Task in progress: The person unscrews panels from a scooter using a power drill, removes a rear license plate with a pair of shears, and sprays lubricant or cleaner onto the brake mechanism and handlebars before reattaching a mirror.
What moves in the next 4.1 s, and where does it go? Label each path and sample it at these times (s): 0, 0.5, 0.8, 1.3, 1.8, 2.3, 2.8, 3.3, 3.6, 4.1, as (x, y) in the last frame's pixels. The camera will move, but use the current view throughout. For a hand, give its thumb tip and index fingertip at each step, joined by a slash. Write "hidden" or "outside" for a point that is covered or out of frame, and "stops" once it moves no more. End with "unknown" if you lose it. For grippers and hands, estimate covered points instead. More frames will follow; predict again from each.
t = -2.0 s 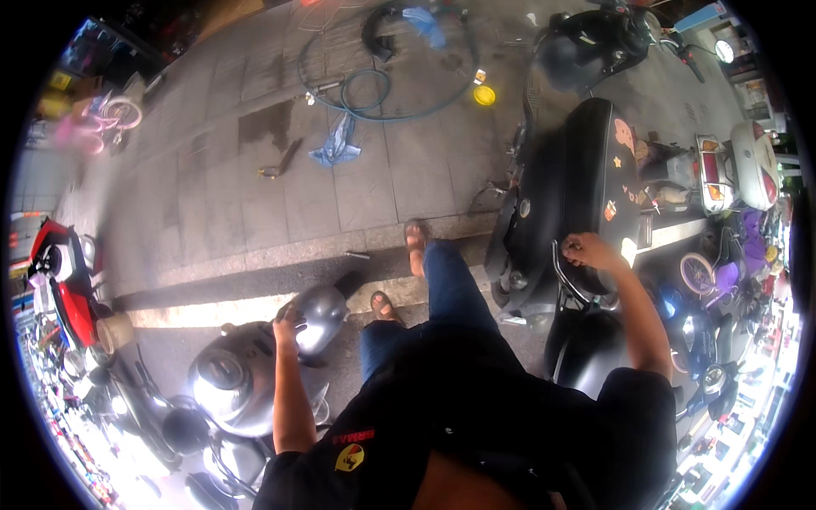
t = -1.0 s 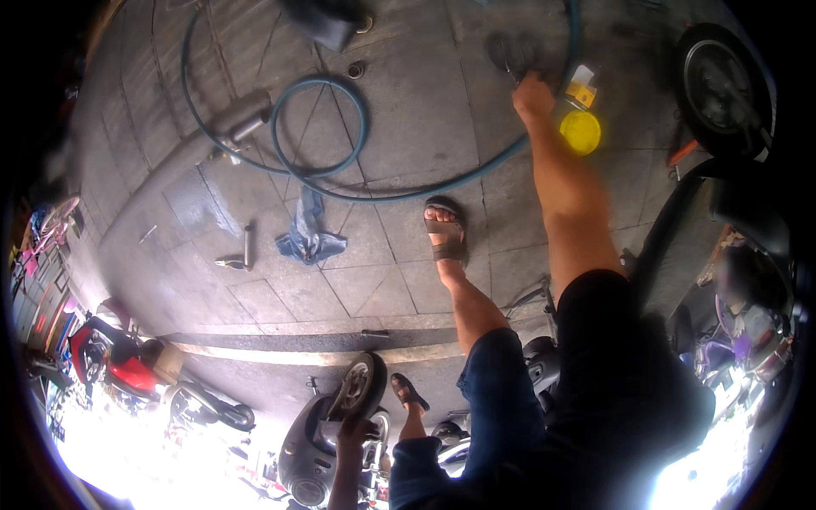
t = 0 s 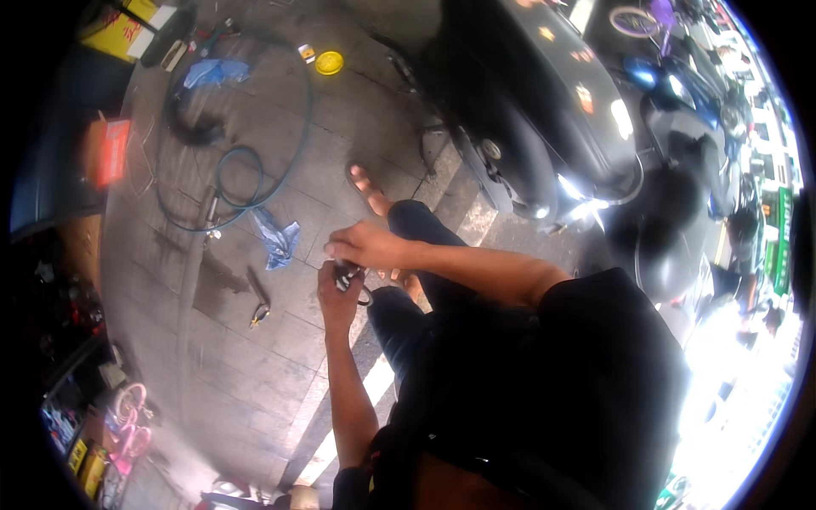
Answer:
black-handled shears: (351, 275) (559, 306) (591, 301) (575, 233) (528, 193) (503, 228) (517, 231) (512, 216) stops
left hand: (361, 275)/(349, 271) (519, 268)/(521, 265) (557, 291)/(551, 293) (559, 275)/(548, 274) (511, 229)/(504, 224) (482, 232)/(471, 226) (492, 205)/(489, 198) (486, 196)/(489, 192) stops
right hand: (334, 247)/(340, 252) (538, 303)/(526, 288) (569, 303)/(564, 304) (559, 236)/(553, 237) (516, 196)/(512, 192) (493, 223)/(485, 223) (508, 223)/(498, 216) (503, 215)/(496, 201) (501, 213)/(493, 200) (497, 212)/(492, 199)

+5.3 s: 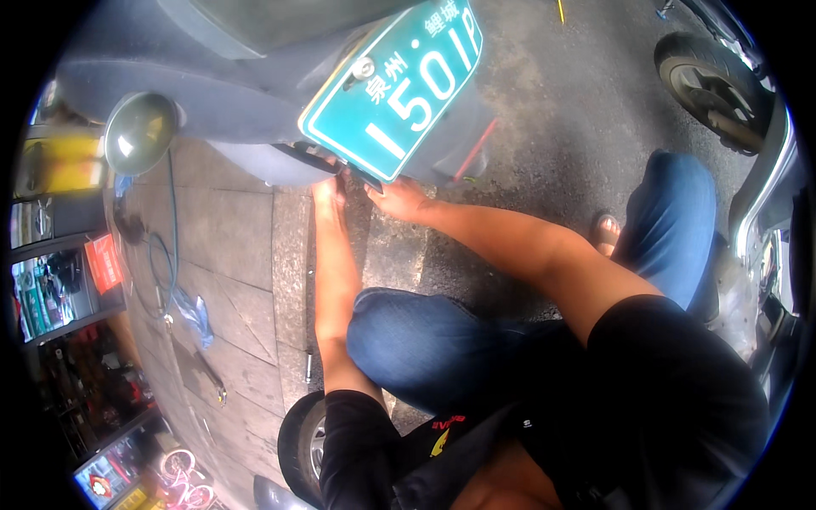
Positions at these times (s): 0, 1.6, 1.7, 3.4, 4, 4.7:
black-handled shears: (367, 178) (367, 173) (366, 174) (120, 305) hidden hidden
left hand: (329, 155)/(325, 151) (332, 156)/(329, 151) (334, 154)/(330, 149) (275, 482)/(299, 446) unknown
right hand: (365, 189)/(364, 176) (371, 191)/(370, 170) (373, 190)/(372, 169) (128, 330)/(130, 295) (44, 279)/(50, 263) unknown

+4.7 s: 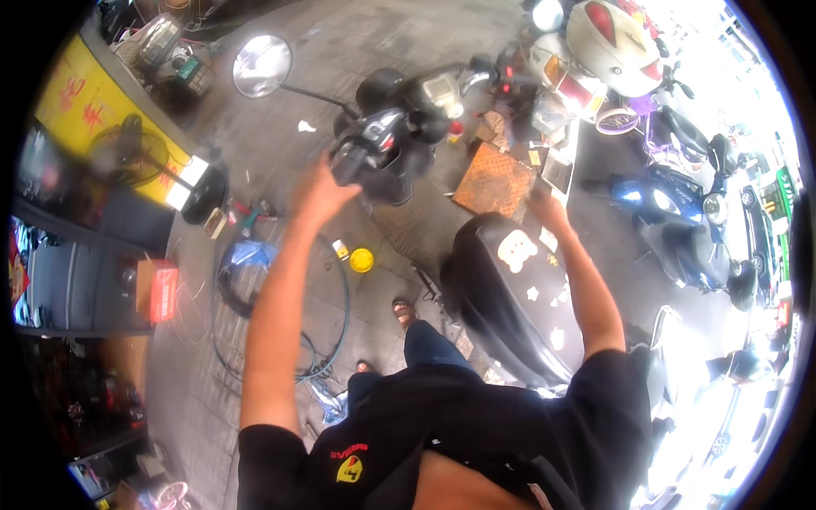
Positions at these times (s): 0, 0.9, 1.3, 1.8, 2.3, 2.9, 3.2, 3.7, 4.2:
black scooter handlebar: (431, 99) (467, 110) (501, 92) (475, 90) (486, 85) (481, 88) (468, 110) stops
left hand: (373, 178)/(339, 142) (366, 134)/(343, 104) (300, 271)/(291, 255) (269, 385)/(273, 386) (262, 335)/(265, 336) (225, 348)/(232, 352) (209, 367)/(216, 370) (236, 380)/(243, 384) (233, 381)/(241, 391)
right hand: (539, 204)/(545, 193) (548, 125)/(548, 96) (420, 86)/(437, 74) (359, 59)/(374, 57) (407, 58)/(416, 63) (461, 107)/(473, 110) (385, 237)/(388, 243) (291, 198)/(299, 197) (269, 192)/(267, 190)

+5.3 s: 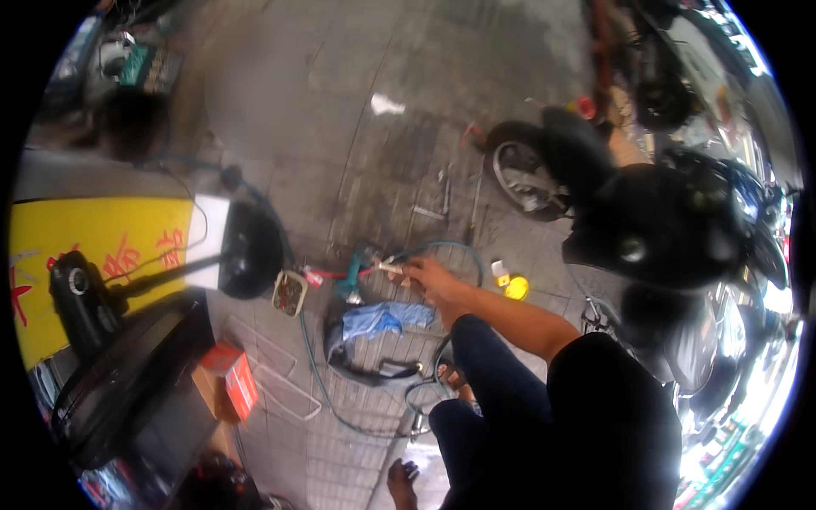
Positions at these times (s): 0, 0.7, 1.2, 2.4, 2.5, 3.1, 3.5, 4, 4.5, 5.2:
small silver wrench: (388, 268) (759, 397) hidden hidden hidden hidden hidden hidden hidden (770, 352)
left hand: (401, 463)/(402, 457) (724, 362)/(720, 343) unknown
right hand: (405, 268)/(403, 271) (742, 379)/(740, 363) (762, 345)/(759, 327) (759, 353)/(753, 338) (758, 353)/(752, 337) (756, 347)/(752, 328) (756, 347)/(751, 333) (755, 354)/(752, 332) (752, 355)/(746, 340) (741, 348)/(734, 354)

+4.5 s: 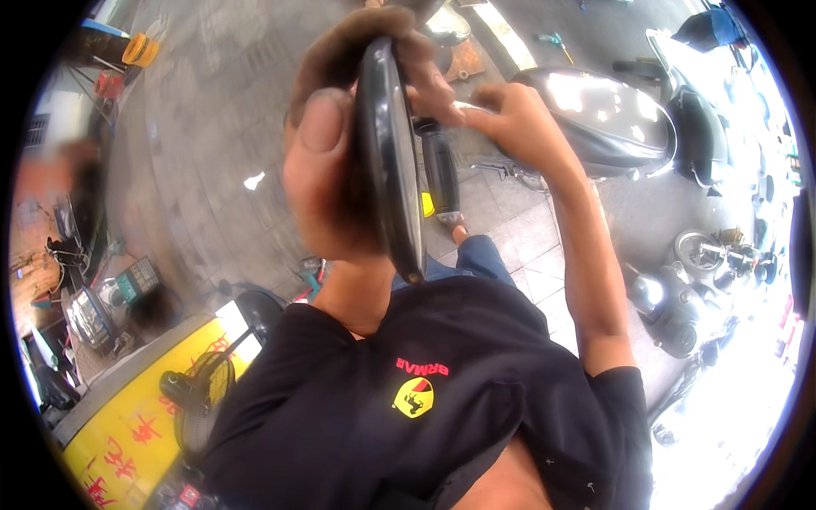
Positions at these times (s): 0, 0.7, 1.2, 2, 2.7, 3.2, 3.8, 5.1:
small silver wrench: (467, 107) (553, 58) (438, 223) (438, 191) (376, 445) (366, 477) (359, 500) hidden
round black rearview mirror: (389, 159) (426, 130) (426, 130) hidden hidden hidden hidden hidden
left hand: (278, 122)/(400, 15) (315, 143)/(307, 103) (402, 381)/(401, 376) (501, 384)/(499, 380) (514, 342)/(514, 333) (445, 498)/(444, 495) (465, 461)/(465, 457) (315, 494)/(318, 495)
right hand: (464, 114)/(474, 100) (558, 91)/(559, 106) (438, 227)/(447, 223) (420, 197)/(423, 197) (364, 445)/(361, 442) (339, 383)/(340, 379) (354, 503)/(355, 500) (351, 472)/(352, 470)

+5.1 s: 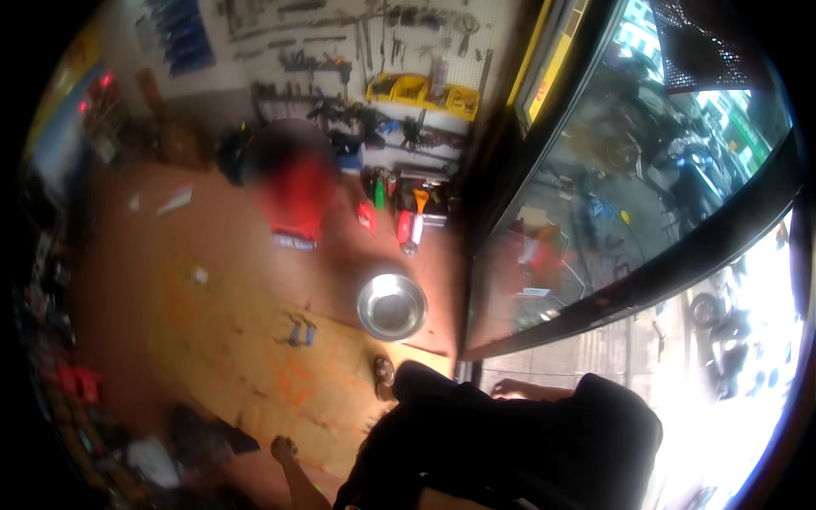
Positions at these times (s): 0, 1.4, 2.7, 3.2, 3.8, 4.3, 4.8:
aerosol spray can with red straw: (439, 74) (448, 122) (536, 507) (680, 415) (725, 264) (707, 224) (694, 221)
left hand: (294, 431)/(296, 438) (443, 143)/(438, 129) (658, 372)/(658, 366) (621, 328)/(613, 328) (704, 234)/(700, 234) (676, 217)/(673, 219) (665, 222)/(662, 223)
right hand: (493, 395)/(492, 396) (347, 431)/(342, 431) (552, 503)/outside (684, 405)/(685, 409) (722, 262)/(723, 265) (702, 226)/(701, 230) (690, 223)/(690, 227)

